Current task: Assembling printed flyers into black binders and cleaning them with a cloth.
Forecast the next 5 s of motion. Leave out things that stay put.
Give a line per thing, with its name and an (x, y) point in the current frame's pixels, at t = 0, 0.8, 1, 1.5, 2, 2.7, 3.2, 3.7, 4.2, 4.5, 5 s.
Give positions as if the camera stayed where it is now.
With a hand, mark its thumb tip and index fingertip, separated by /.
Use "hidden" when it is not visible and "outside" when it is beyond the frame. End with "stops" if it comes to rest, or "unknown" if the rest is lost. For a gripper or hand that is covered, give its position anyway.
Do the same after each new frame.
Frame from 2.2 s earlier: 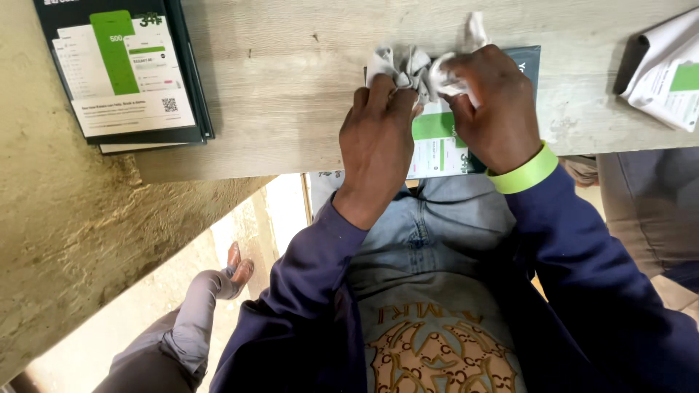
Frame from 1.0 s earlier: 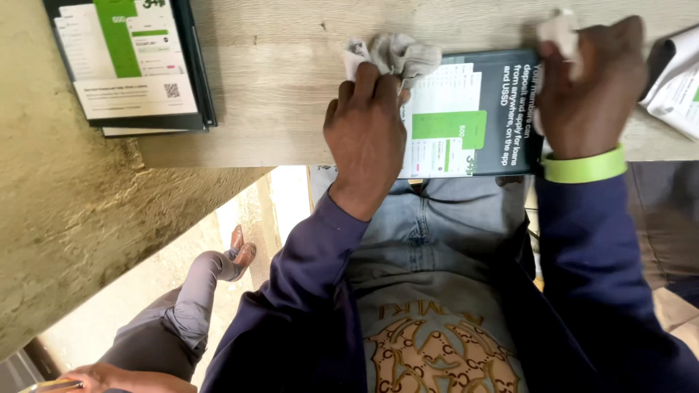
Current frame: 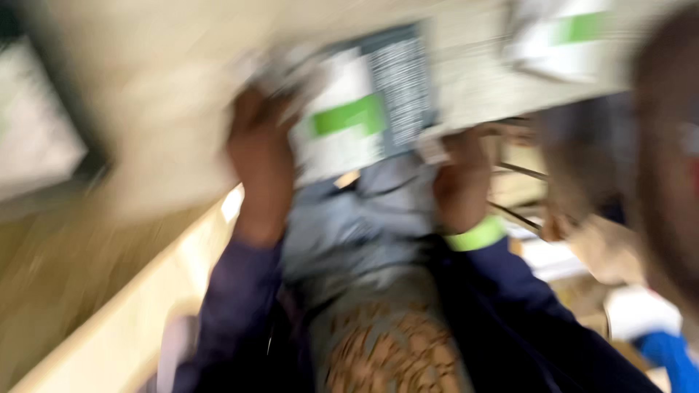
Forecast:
grey cloth: (280, 72) (352, 85) (337, 37) (347, 79) (289, 58) (314, 71) (313, 66) (312, 57) (321, 83) (327, 99) (336, 124)
white cloth: (433, 144) (424, 83) (437, 142) (397, 57) (389, 153) (404, 159) (387, 178) (300, 198) (354, 114) (287, 126) outside
black cover board with printed flyer: (344, 107) (357, 99) (357, 99) (355, 104) (349, 106) (348, 107) (351, 107) (352, 104) (334, 117) (327, 105) (327, 110)
left hand: (294, 118)/(303, 94) (361, 115)/(352, 117) (349, 78)/(341, 76) (357, 115)/(349, 116) (299, 94)/(289, 92) (302, 90)/(288, 98) (299, 92)/(288, 86) (288, 87)/(283, 77) (363, 163)/(364, 164) (357, 165)/(357, 166) (342, 160)/(340, 158)
right hand: (465, 154)/(466, 130) (428, 83)/(426, 77) (445, 152)/(440, 139) (422, 77)/(402, 62) (412, 160)/(398, 153) (417, 156)/(418, 160) (385, 186)/(380, 166) (328, 182)/(313, 180) (344, 94)/(332, 84) (283, 113)/(273, 115) outside

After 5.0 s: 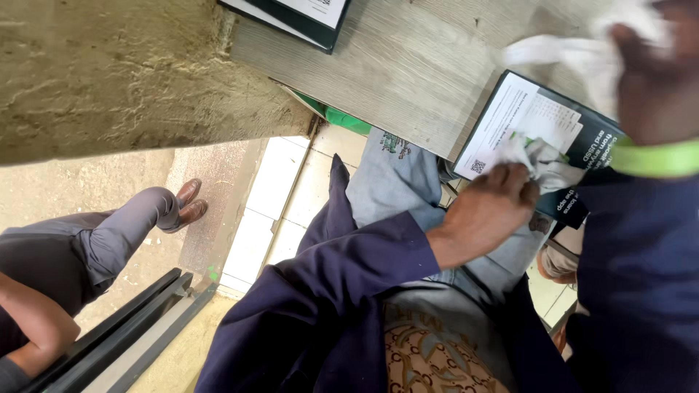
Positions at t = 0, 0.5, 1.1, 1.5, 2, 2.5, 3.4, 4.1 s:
grey cloth: (542, 162) (530, 68) (533, 67) (558, 85) (579, 91) (548, 69) (575, 86) (620, 99)
white cloth: (606, 44) (617, 130) (648, 131) (650, 179) (626, 111) (579, 99) (614, 171) (596, 181)
left hand: (517, 188)/(521, 187) (527, 99)/(519, 96) (528, 99)/(525, 94) (545, 111)/(545, 109) (582, 118)/(571, 128) (552, 96)/(543, 98) (562, 110)/(563, 116) (624, 127)/(607, 128)
right hand: (587, 23)/(616, 31) (616, 163)/(609, 138) (643, 148)/(638, 148) (664, 163)/(684, 163) (624, 133)/(620, 124) (566, 136)/(568, 104) (607, 212)/(608, 185) (573, 222)/(579, 198)

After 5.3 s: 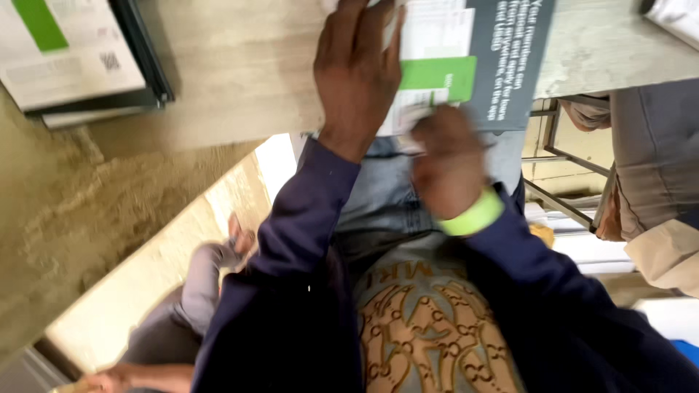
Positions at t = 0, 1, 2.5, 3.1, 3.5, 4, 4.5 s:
grey cloth: (366, 4) outside outside outside outside stops
white cloth: (413, 126) hidden outside stops
black cover board with printed flyer: (446, 63) (429, 74) (470, 80) (470, 80) (446, 81) (420, 95) outside
left hand: (397, 24)/(392, 28) (397, 19)/(384, 21) outside outside (264, 18)/outside (203, 106)/(203, 100) (199, 132)/(202, 123)

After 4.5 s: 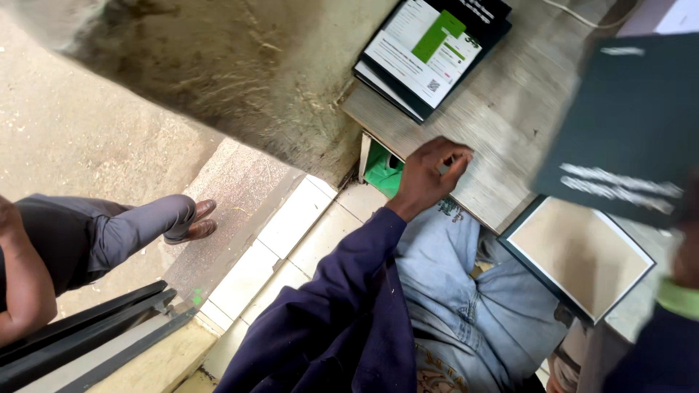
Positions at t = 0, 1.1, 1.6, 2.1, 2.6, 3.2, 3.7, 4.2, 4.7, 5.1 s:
black cover board with printed flyer: (628, 126) (424, 44) (425, 46) (422, 58) (432, 50) stops
curled printed flyer sheet: outside outside outside outside outside outside outside outside (596, 363) (531, 302)
left hand: (468, 158)/(470, 156) (417, 86)/(365, 84) (402, 81)/(351, 79) (375, 98)/(360, 85) (384, 108)/(378, 98) (465, 185)/(458, 180) (540, 216)/(535, 216) (637, 294)/(640, 291) (692, 374)/outside (608, 311)/(621, 309)
right hand: (676, 169)/(682, 148) (497, 31)/(486, 24) outside/(529, 16) (511, 32)/(520, 8) (517, 100)/(512, 108) outside outside outside (623, 348)/(618, 320) (596, 323)/(588, 279)

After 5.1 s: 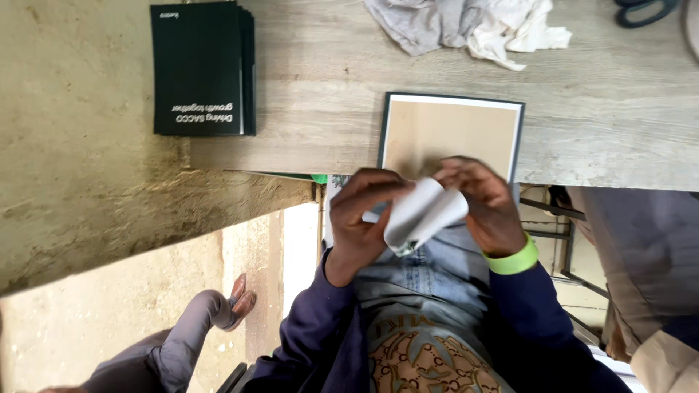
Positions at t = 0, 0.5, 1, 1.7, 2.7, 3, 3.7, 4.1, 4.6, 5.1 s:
curled printed flyer sheet: (424, 216) (387, 209) (410, 222) (433, 219) (451, 200) (441, 196) (446, 189) (449, 190) (458, 168) (452, 161)
left hand: (411, 204)/(419, 195) (370, 167)/(375, 138) (389, 181)/(398, 170) (415, 195)/(413, 186) (366, 183)/(368, 182) (360, 171)/(348, 186) (376, 161)/(377, 149) (387, 151)/(390, 142) (402, 129)/(405, 113) (402, 115)/(410, 98)
right hand: (463, 203)/(444, 167) (542, 157)/(556, 132) (510, 155)/(539, 122) (451, 189)/(460, 182) (534, 182)/(546, 174) (519, 173)/(541, 169) (524, 166)/(531, 157) (528, 168)/(536, 158) (538, 125)/(538, 110) (535, 118)/(523, 92)

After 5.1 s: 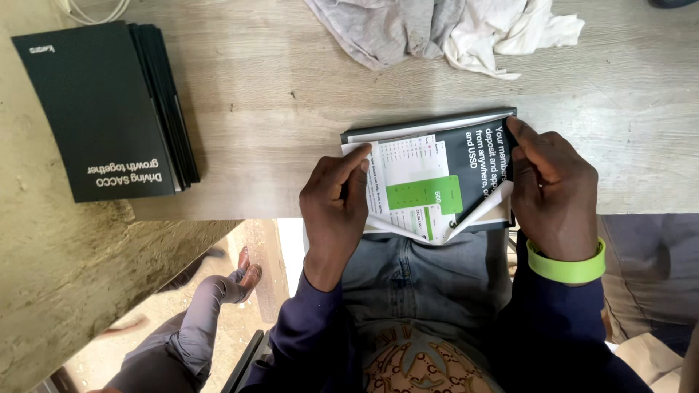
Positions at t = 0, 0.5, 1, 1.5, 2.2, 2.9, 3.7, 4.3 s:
left hand: (359, 166)/(366, 146) (360, 156)/(360, 138) (362, 160)/(357, 139) (364, 161)/(355, 139) (364, 159)/(357, 141) (363, 161)/(354, 143) (368, 157)/(357, 140) (372, 158)/(362, 139)
right hand: (525, 153)/(511, 121) (524, 157)/(508, 115) (531, 161)/(516, 121) (534, 151)/(513, 123) (524, 158)/(508, 121) (536, 151)/(523, 120) (469, 152)/(454, 136) (497, 218)/(506, 242)

